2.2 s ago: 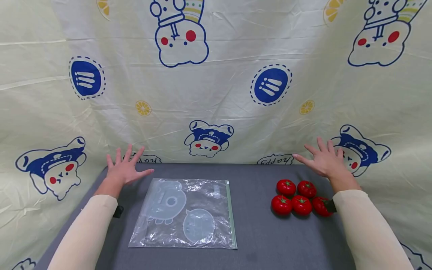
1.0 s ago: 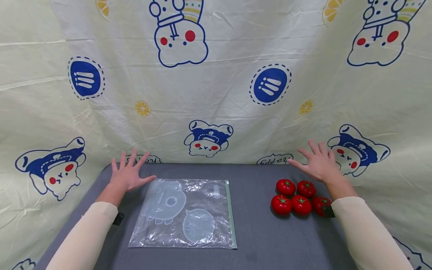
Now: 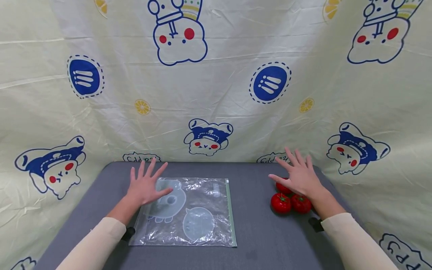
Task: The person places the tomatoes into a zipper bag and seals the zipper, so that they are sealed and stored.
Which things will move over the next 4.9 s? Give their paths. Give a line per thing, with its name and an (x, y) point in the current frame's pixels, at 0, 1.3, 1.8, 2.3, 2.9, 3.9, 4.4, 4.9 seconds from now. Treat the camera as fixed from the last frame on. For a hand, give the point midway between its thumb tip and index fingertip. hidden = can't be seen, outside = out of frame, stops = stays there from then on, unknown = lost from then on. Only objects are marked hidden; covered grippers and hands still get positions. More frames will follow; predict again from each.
left hand: (178, 175) (201, 190) (210, 196) (215, 201) (219, 207) (219, 211) stops
right hand: (280, 166) (260, 183) (251, 187) (243, 191) (238, 193) (237, 198) (238, 203) (237, 207)

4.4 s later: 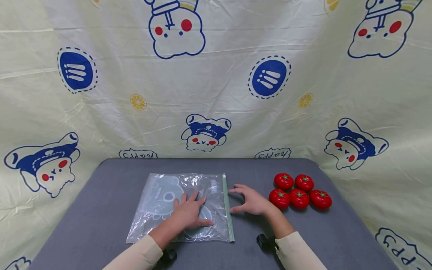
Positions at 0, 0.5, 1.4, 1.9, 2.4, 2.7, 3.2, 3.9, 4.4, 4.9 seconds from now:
left hand: (217, 208) (217, 208) (216, 209) (221, 211) (222, 209) (228, 201) (226, 200) (227, 207) stops

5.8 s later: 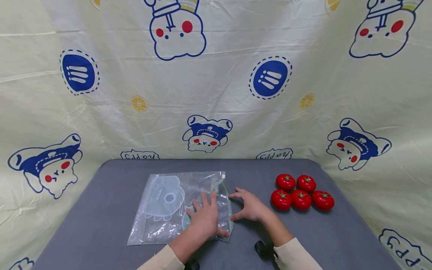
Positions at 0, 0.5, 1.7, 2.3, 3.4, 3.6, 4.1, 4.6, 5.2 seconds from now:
right hand: (236, 206) (237, 206) (260, 205) (279, 202) (317, 195) (325, 193) (332, 193) (333, 195) (329, 193)

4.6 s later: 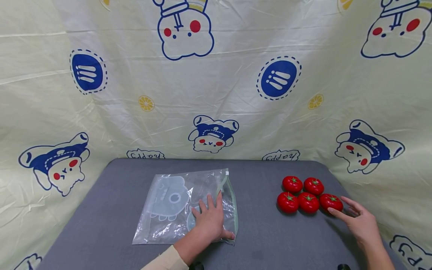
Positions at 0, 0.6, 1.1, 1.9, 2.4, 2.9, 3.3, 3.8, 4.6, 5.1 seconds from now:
red tomato: (331, 204) (331, 204) (331, 204) (331, 205) (333, 205) (333, 207) (333, 208) (331, 208) (320, 209) (308, 210)
right hand: (342, 199) (338, 197) (337, 197) (336, 198) (338, 198) (339, 199) (339, 199) (337, 199) (325, 201) (313, 203)

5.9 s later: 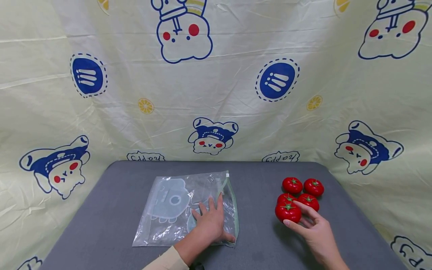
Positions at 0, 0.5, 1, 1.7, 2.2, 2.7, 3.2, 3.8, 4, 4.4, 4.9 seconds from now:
red tomato: (288, 212) (276, 212) (267, 211) (257, 208) (251, 205) (245, 203) (239, 201) (234, 200) (233, 198) (230, 197) (229, 197)
right hand: (294, 206) (284, 206) (276, 206) (266, 204) (260, 202) (255, 200) (249, 198) (244, 196) (243, 196) (240, 195) (238, 195)

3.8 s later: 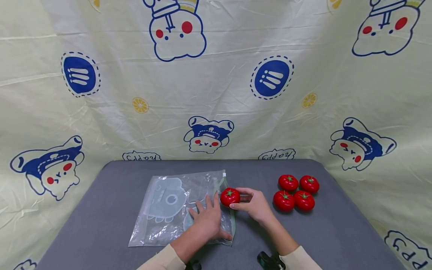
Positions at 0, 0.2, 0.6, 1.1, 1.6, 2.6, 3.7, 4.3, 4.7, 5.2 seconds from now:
red tomato: (230, 198) (229, 197) (227, 196) (225, 195) (223, 194) (216, 190) stops
right hand: (240, 195) (239, 194) (237, 193) (235, 193) (233, 192) (230, 191) (232, 191) (241, 193) (246, 195) (257, 196)

